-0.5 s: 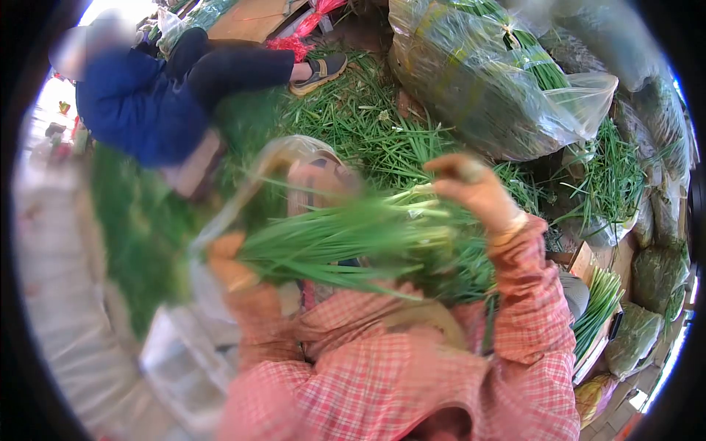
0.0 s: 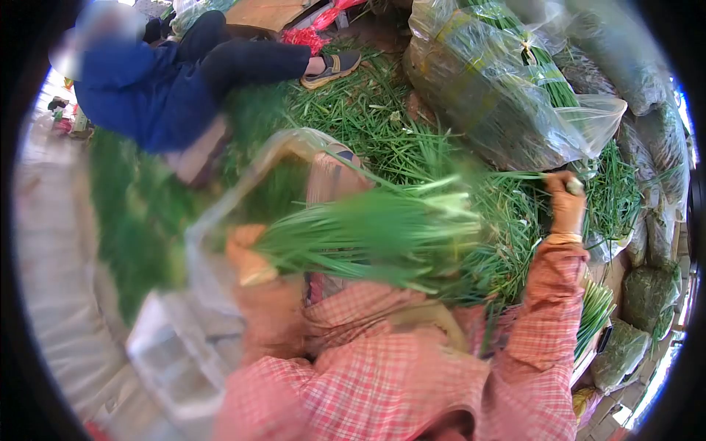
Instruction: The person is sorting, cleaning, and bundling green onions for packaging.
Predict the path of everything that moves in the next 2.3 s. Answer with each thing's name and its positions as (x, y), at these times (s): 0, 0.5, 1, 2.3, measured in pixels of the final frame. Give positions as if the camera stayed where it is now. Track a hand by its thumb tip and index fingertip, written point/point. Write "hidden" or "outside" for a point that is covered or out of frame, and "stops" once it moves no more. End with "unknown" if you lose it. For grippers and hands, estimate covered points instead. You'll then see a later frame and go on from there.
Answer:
bunch of green onions: (364, 232) (348, 229) stops
left hand: (233, 227)/(241, 246) (225, 248)/(238, 265) (226, 251)/(236, 267) (238, 252)/(242, 267)
right hand: (549, 178)/(549, 181) (399, 194)/(426, 190) (505, 179)/(506, 173) (463, 166)/(474, 138)

